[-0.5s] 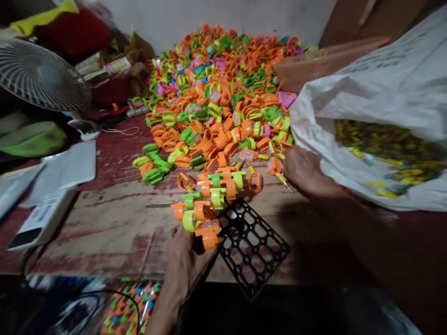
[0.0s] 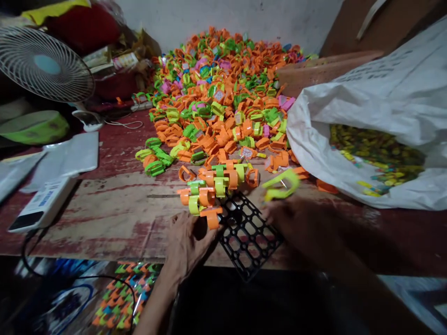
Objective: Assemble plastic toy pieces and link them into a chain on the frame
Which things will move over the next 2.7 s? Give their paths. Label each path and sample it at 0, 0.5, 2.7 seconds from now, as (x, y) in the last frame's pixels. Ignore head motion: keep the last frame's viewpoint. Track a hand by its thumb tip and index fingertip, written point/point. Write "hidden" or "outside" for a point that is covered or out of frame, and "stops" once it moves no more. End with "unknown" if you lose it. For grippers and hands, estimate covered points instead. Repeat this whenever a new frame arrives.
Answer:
black plastic grid frame: (246, 233) (237, 242) (258, 220)
yellow toy watch on a stick: (281, 184) (232, 212) (224, 203)
left hand: (216, 224)/(209, 219) (214, 222)/(213, 221) (215, 207)/(214, 166)
right hand: (268, 199)/(268, 209) (230, 217)/(225, 219) (285, 181)/(283, 180)

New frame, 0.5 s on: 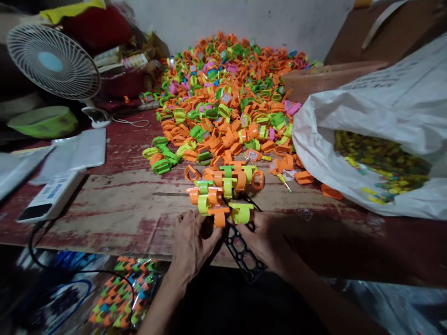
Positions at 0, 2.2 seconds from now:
black plastic grid frame: (241, 244) (266, 221)
yellow toy watch on a stick: (240, 213) (233, 203)
left hand: (218, 223)/(217, 221) (224, 207)/(224, 167)
right hand: (235, 218)/(230, 220) (289, 185)/(288, 185)

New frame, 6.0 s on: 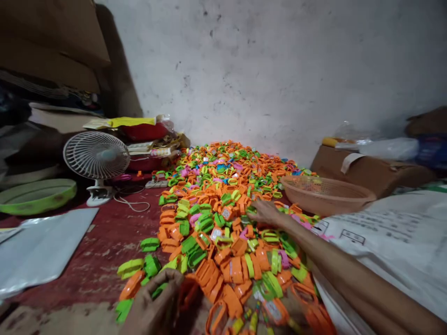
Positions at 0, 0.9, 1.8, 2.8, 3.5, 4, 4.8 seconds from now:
green toy watch: hidden (146, 330) outside outside outside outside outside
left hand: (185, 274)/(181, 289) (168, 330)/(175, 293) unknown
right hand: (247, 214)/(252, 214) (192, 295)/(178, 271) outside outside outside outside outside

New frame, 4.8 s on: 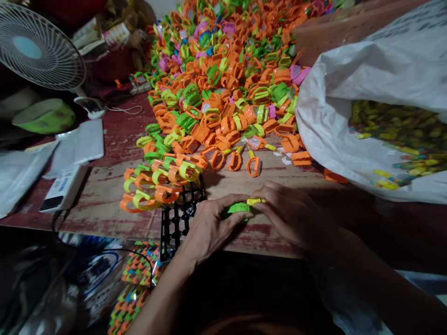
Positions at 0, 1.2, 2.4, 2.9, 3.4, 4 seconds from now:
green toy watch: (238, 208) (242, 200) hidden hidden (252, 195) (255, 192)
green toy watch: hidden (228, 211) hidden (258, 205) (241, 217) (251, 212)
small yellow-capped stick: (256, 201) (258, 187) hidden (264, 182) stops
small yellow-capped stick: hidden hidden hidden (328, 138) (271, 207) (279, 205)
left hand: (250, 213)/(255, 200) (236, 187)/(235, 181) unknown
right hand: (258, 204)/(252, 203) (265, 158)/(250, 157) (397, 136)/(377, 141) (331, 149)/(321, 149) (267, 209)/(263, 212) (281, 209)/(280, 214)

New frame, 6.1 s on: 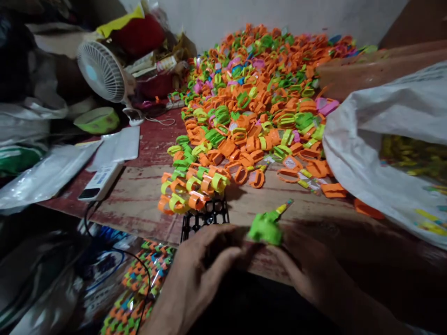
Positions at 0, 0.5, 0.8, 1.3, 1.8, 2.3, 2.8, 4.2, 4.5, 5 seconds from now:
black plastic grid frame: (206, 220) (222, 228) (222, 225) (218, 224) (224, 226) (233, 230) (227, 223) (210, 241) (195, 259) (198, 262)
green toy watch: (271, 218) (269, 207) (269, 207) (269, 207) (269, 207) (269, 207) (281, 200) (239, 192) (239, 192) (247, 189)
green toy watch: (264, 232) (244, 200) (234, 202) (226, 198) (225, 198) stops
small yellow-capped stick: (284, 207) (285, 206) (285, 206) (285, 206) (285, 206) (289, 210) (265, 207) hidden hidden hidden
small yellow-capped stick: (257, 216) (233, 205) hidden hidden hidden hidden hidden hidden hidden hidden
left hand: (241, 252)/(242, 227) (231, 238)/(233, 223) (230, 238)/(233, 230) (229, 237)/(233, 229) (226, 209)/(239, 186) (216, 208)/(235, 191) (216, 212)/(230, 178) (149, 225)/(151, 219) (197, 227)/(198, 218) (202, 220)/(204, 219)
right hand: (274, 244)/(261, 243) (231, 208)/(232, 210) (227, 207)/(229, 210) (225, 206)/(227, 213) unknown

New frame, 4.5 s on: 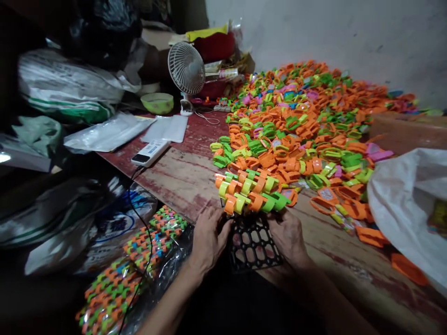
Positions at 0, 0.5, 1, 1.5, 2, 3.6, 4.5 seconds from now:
black plastic grid frame: (251, 240) (250, 245) (241, 237) (228, 233) (221, 224) (261, 219) (254, 217)
green toy watch: (280, 201) (288, 202) (270, 212) (248, 225) (249, 222) (237, 205) (237, 205)
orange toy watch on a stick: hidden hidden hidden hidden hidden (292, 200) (282, 225)
left hand: (229, 220)/(231, 212) (231, 216)/(232, 215) (228, 216)/(233, 215) (226, 230)/(234, 213) (236, 227)/(237, 210) (230, 220)/(222, 216) (230, 217)/(228, 217)

